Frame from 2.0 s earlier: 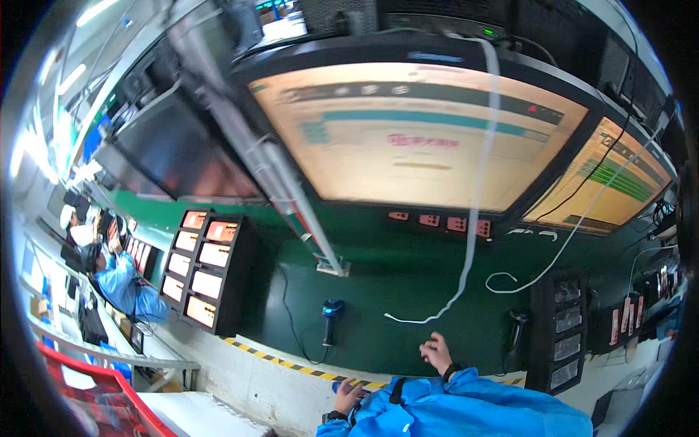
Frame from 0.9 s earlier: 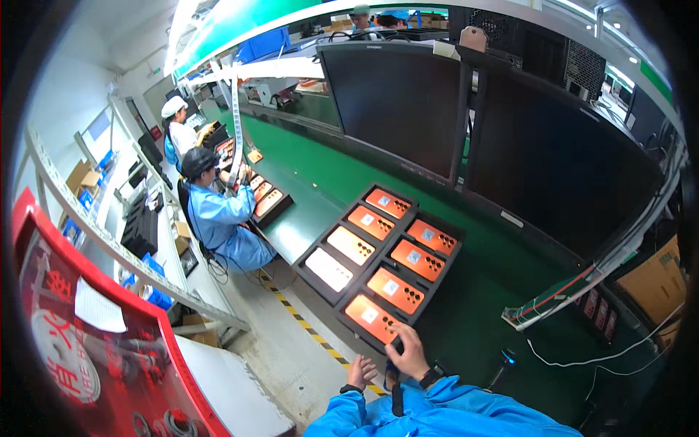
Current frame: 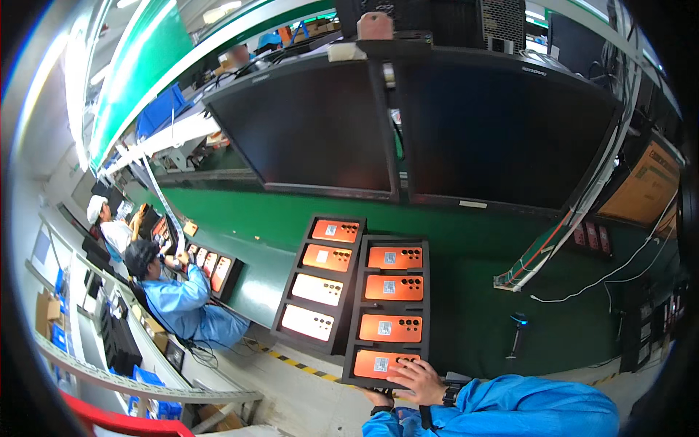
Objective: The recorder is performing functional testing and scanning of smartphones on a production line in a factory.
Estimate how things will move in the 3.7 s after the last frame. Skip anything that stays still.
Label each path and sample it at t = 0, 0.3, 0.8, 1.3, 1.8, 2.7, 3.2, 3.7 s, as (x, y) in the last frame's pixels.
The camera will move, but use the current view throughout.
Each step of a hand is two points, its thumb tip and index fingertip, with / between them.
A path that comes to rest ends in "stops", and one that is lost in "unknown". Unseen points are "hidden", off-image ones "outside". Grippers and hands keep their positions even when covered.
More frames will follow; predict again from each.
black foam tray of orange phones: (391, 309) (382, 361) (402, 389) (403, 399) (450, 413) (529, 403) (541, 365) (550, 344)
orange smartphone: (395, 258) (385, 312) (413, 340) (437, 353) (507, 409) (562, 414) (576, 363) (573, 347)
orange smartphone: (386, 365) (364, 417) (372, 436) outside (391, 426) (514, 397) (526, 361) (544, 332)
right hand: (398, 397)/(389, 377) (397, 421)/(384, 411) (386, 308)/(393, 321) (439, 318)/(428, 331) (540, 390)/(523, 392) (578, 399)/(568, 398) (592, 346)/(581, 349) (599, 338)/(602, 335)

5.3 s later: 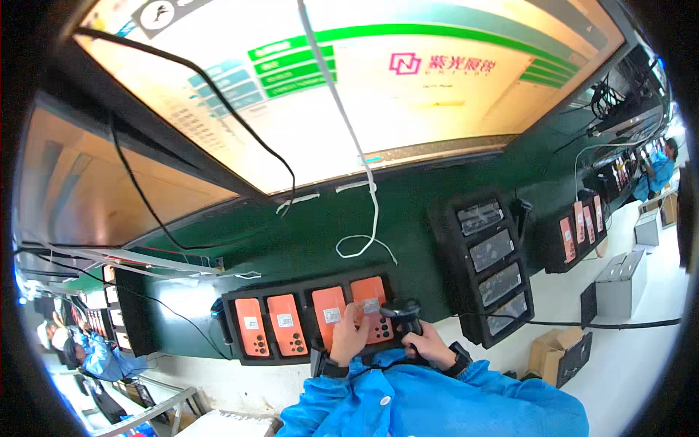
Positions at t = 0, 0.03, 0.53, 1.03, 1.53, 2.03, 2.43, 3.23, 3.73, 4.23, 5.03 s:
orange smartphone: (371, 307) (371, 307) (377, 304) (381, 317) (385, 321) (384, 312) (378, 289) (375, 298) stops
orange smartphone: (252, 327) (252, 327) (252, 327) (252, 327) (252, 327) (252, 327) (252, 327) (252, 327) (252, 327) (252, 327) (256, 341)
blue and black barcode scanner: (218, 314) (218, 314) (218, 314) (218, 314) (218, 314) (218, 314) (218, 314) (223, 330) (240, 343) (227, 317) (224, 315)
black barcode scanner: (404, 317) (404, 318) (429, 273) (421, 243) stops
white USB cable: (364, 240) (364, 240) (364, 240) (362, 238) (365, 214) (342, 250) (323, 231) stops
white USB cable: (224, 273) (224, 273) (224, 273) (224, 273) (224, 273) (224, 273) (224, 273) (444, 291) (411, 284) (233, 238) (226, 238)
left hand: (366, 318)/(361, 305) (366, 318)/(360, 305) (380, 312)/(370, 300) (379, 317)/(373, 303) (381, 321)/(376, 309) (376, 314)/(368, 298) (263, 300)/(246, 293) (217, 335)/(236, 337) (231, 347)/(248, 358) (225, 317)/(237, 322) (252, 341)/(247, 331)
right hand: (404, 341)/(401, 332) (404, 340)/(401, 332) (424, 288)/(425, 281) (394, 258)/(395, 253) (388, 304)/(390, 299) (382, 292)/(384, 286) (341, 286)/(346, 276) (387, 375)/(386, 383) (407, 370)/(396, 376) (281, 325)/(283, 328) (250, 322)/(248, 318)

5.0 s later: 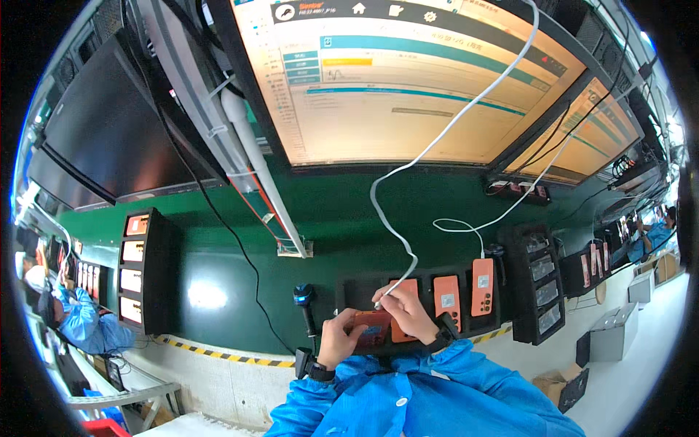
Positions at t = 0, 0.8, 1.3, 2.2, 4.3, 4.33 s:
orange smartphone: (370, 327) (364, 317) (374, 303) stops
white USB cable: (380, 213) (421, 219) (421, 219) hidden hidden hidden
left hand: (365, 327)/(361, 315) (356, 311)/(352, 294) (421, 348)/(425, 343) (547, 373)/(547, 372) (578, 298)/(574, 293) (577, 298)/(574, 294)
right hand: (385, 300)/(377, 299) (413, 318)/(412, 309) (440, 420)/(436, 422) (492, 422)/(489, 420) (587, 259)/(588, 257) (584, 260)/(587, 258)

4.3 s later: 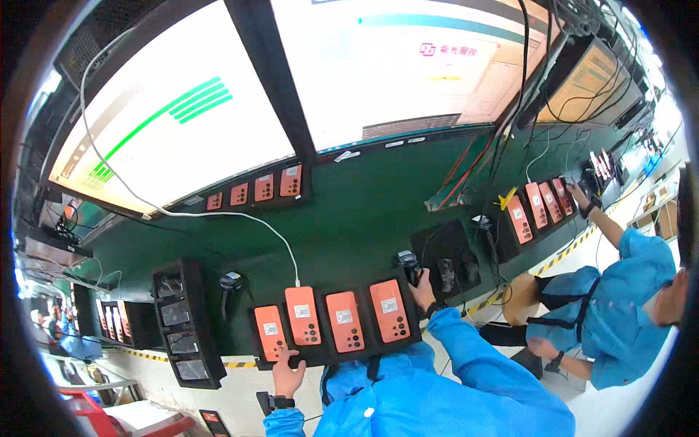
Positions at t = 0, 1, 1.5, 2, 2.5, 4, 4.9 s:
black foam tray of orange phones: (325, 322) (325, 322) (325, 322) (325, 322) (325, 322) (325, 322) (357, 314)
orange smartphone: (304, 316) (304, 316) (304, 316) (304, 316) (304, 316) (308, 325) (339, 322)
orange smartphone: (345, 321) (345, 321) (344, 316) (351, 320) (349, 331) (345, 307) (374, 301)
black barcode scanner: (411, 267) (367, 333) (419, 264) (408, 275) (408, 275) (408, 275) hidden
white USB cable: (262, 223) (262, 223) (262, 223) (262, 223) (262, 223) (268, 227) (320, 251)
black USB cable: hidden (399, 289) (412, 271) (424, 254) (354, 296) hidden hidden
left hand: (303, 365)/(296, 356) (304, 360)/(297, 350) (363, 319)/(341, 303) (345, 302)/(330, 293) (344, 326)/(339, 316) (310, 321)/(305, 314) (290, 331)/(275, 331)
right hand: (407, 281)/(419, 276) (376, 351)/(383, 334) (414, 279)/(425, 267) (423, 265)/(415, 272) (353, 305)/(352, 304) (308, 302)/(308, 304) (423, 299)/(434, 302)

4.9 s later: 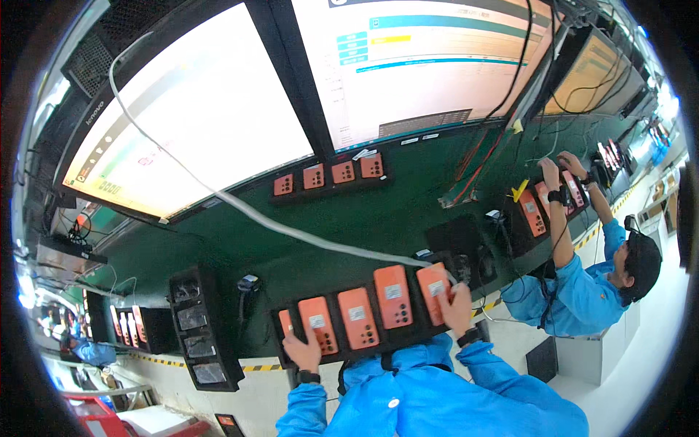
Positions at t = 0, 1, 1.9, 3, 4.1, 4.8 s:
orange smartphone: (286, 324) (286, 324) (298, 334) (290, 345) (303, 314) (294, 317)
black barcode scanner: (247, 291) (256, 306) (276, 345) (248, 301) stops
white USB cable: (339, 247) (272, 241) (282, 244) (259, 251) (267, 220) (267, 242)
left hand: (309, 329)/(294, 329) (264, 319)/(259, 315) (289, 361)/(291, 356) (297, 343)/(295, 334) (295, 387)/(286, 382) outside/(299, 436)
right hand: (441, 293)/(453, 295) (315, 323)/(308, 321) (313, 316)/(309, 320) (296, 325)/(294, 323) (300, 283)/(303, 272) (256, 395)/(260, 394)

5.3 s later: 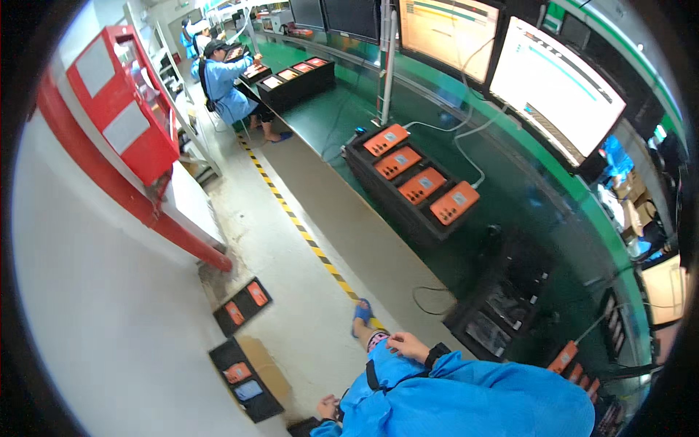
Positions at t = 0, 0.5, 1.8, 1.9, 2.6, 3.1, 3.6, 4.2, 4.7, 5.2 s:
orange smartphone: (454, 203) (454, 203) (449, 228) (448, 227) (449, 235) (453, 241) (455, 243) (458, 246) (443, 239) (432, 235)
white USB cable: (459, 141) (459, 141) (459, 141) (459, 141) (459, 141) (459, 141) (459, 141) (459, 141) (472, 147) (495, 181)
left hand: (332, 398)/(329, 394) (294, 313)/(294, 311) (358, 162)/(352, 164) (358, 162)/(352, 164) (358, 164)/(353, 165) (359, 165)/(356, 165) (370, 165)/(368, 162) (363, 163)/(361, 163) (358, 158)/(355, 161) (350, 155)/(345, 160)
right hand: (387, 343)/(386, 346) (340, 216)/(341, 218) (455, 231)/(460, 247) (456, 231)/(460, 246) (458, 233)/(463, 248) (454, 237)/(459, 250) (456, 218)/(458, 227) (465, 233)/(467, 249) (470, 203)/(467, 210) (486, 235)/(488, 240)

